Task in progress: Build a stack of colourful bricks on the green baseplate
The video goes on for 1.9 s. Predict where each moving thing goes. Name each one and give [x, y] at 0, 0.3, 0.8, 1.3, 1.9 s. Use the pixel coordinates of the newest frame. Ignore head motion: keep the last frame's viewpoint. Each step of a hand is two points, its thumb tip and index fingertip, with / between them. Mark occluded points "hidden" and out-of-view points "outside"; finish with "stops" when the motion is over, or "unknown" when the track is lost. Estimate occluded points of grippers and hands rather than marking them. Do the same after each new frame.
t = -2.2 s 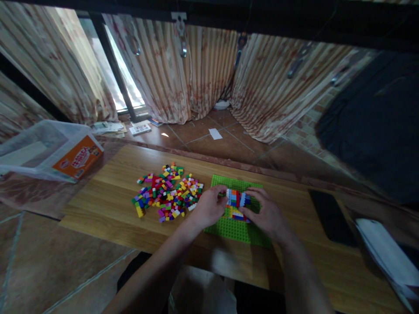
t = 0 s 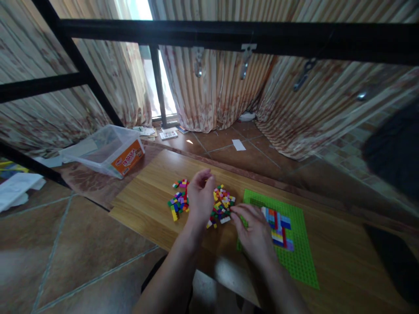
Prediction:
small green brick: hidden hidden hidden [292, 209] [280, 209]
left hand: [215, 177]/[212, 172] [200, 173]/[197, 169] [205, 176]/[202, 173] [244, 196]/[241, 192] [260, 205]/[255, 201]
right hand: [234, 213]/[229, 210] [218, 210]/[214, 206] [225, 203]/[220, 201] [297, 213]/[288, 212] [286, 213]/[277, 212]

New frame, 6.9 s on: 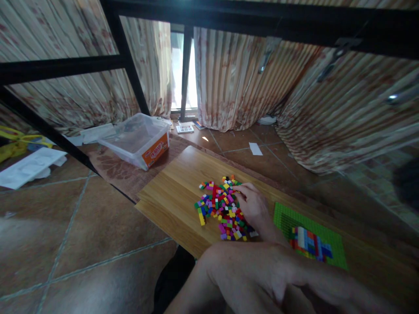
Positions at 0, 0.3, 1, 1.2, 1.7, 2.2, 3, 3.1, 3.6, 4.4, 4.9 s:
right hand: [237, 193]/[231, 191] [239, 191]/[235, 192] [239, 194]/[235, 193] [237, 195]/[235, 196] [241, 199]/[241, 199] [279, 216]/[274, 213] [276, 220]/[269, 215] [268, 221]/[260, 218] [271, 216]/[261, 213] [264, 226]/[259, 221] [289, 231]/[276, 216]

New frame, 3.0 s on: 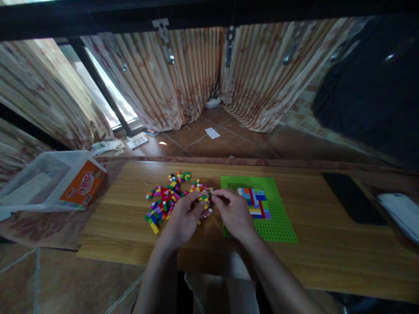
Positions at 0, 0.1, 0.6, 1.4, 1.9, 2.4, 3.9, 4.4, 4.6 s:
long yellow brick: hidden hidden hidden hidden [209, 205] [250, 192] [264, 193] [262, 198] [262, 198]
left hand: [210, 201]/[213, 199] [206, 203]/[209, 198] [206, 203]/[206, 202] [198, 199]/[199, 194] [214, 205]/[216, 199] [232, 208]/[230, 204] [260, 209]/[257, 194] [249, 202]/[248, 188] [217, 190]/[219, 181]
right hand: [213, 197]/[208, 196] [212, 200]/[206, 200] [203, 197]/[200, 198] [213, 205]/[209, 203] [218, 203]/[205, 196] [257, 193]/[252, 192] [263, 192]/[261, 192] [279, 180]/[275, 183] [276, 183]/[273, 185]

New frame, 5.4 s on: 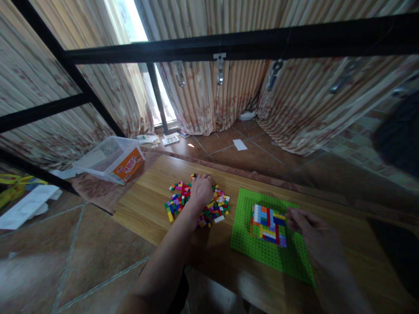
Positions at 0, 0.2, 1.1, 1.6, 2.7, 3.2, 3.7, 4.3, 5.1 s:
small yellow brick: hidden hidden [249, 212] [251, 209] [243, 206] [244, 206] [246, 207] [248, 203] [252, 209]
dark green brick: hidden hidden [252, 208] [256, 206] [289, 206] [282, 209] [282, 210] hidden hidden
left hand: [210, 186]/[214, 182] [209, 192]/[216, 186] [250, 213]/[255, 199] [252, 205]/[254, 198] [248, 201]/[246, 202] [251, 202]/[248, 202] [252, 203]/[249, 203] [250, 201]/[248, 198] [259, 210]/[255, 209]
right hand: [290, 210]/[287, 212] [288, 209]/[285, 211] [257, 213]/[251, 205] [258, 212]/[254, 206] [293, 207]/[288, 204] [284, 213]/[279, 210] [283, 211]/[279, 210] [289, 206]/[286, 204] [254, 211]/[252, 210]

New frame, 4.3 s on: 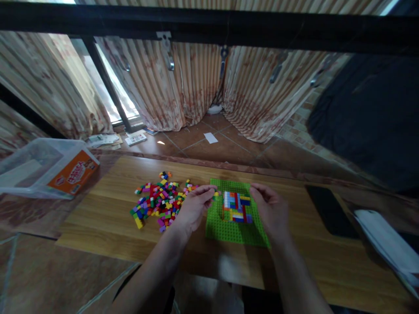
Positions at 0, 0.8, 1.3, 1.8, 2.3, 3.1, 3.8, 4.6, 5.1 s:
small lime green brick: hidden [221, 196] [245, 190] [253, 196] [245, 198] [244, 199] hidden hidden hidden
left hand: [218, 191]/[217, 188] [225, 198]/[222, 197] [218, 197]/[217, 193] [219, 197]/[217, 193] [220, 197]/[218, 194] [218, 198]/[217, 194] [218, 199]/[217, 195] [224, 201]/[222, 195] [221, 198]/[220, 196]
right hand: [250, 189]/[249, 187] [222, 200]/[221, 199] [245, 193]/[247, 188] [253, 196]/[253, 197] [247, 202]/[245, 202] [247, 201]/[244, 201] [243, 194]/[245, 189] [223, 203]/[224, 203] [227, 201]/[224, 202]

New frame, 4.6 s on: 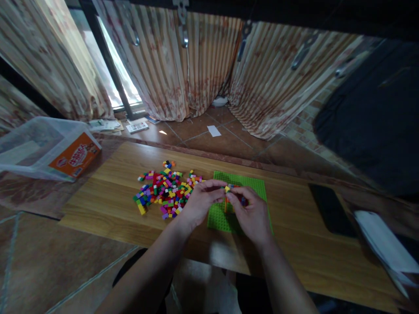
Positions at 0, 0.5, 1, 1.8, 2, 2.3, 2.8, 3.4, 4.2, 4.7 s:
small yellow brick: [227, 188] [228, 190] [216, 189] [200, 193] [205, 191] [254, 186] [250, 195] [249, 196] [248, 196] hidden
left hand: [230, 193]/[227, 187] [227, 189]/[225, 187] [219, 186]/[216, 193] [203, 190]/[200, 198] [204, 188]/[199, 199] [198, 189]/[199, 198] [196, 186]/[201, 188] [196, 186]/[201, 188] [179, 177]/[184, 176] [176, 183]/[184, 183]
right hand: [228, 194]/[228, 195] [232, 193]/[228, 194] [221, 195]/[218, 197] [199, 197]/[197, 190] [205, 194]/[201, 188] [253, 189]/[251, 186] [252, 199]/[247, 194] [250, 199]/[247, 195] [258, 190]/[259, 188] [249, 191]/[250, 187]

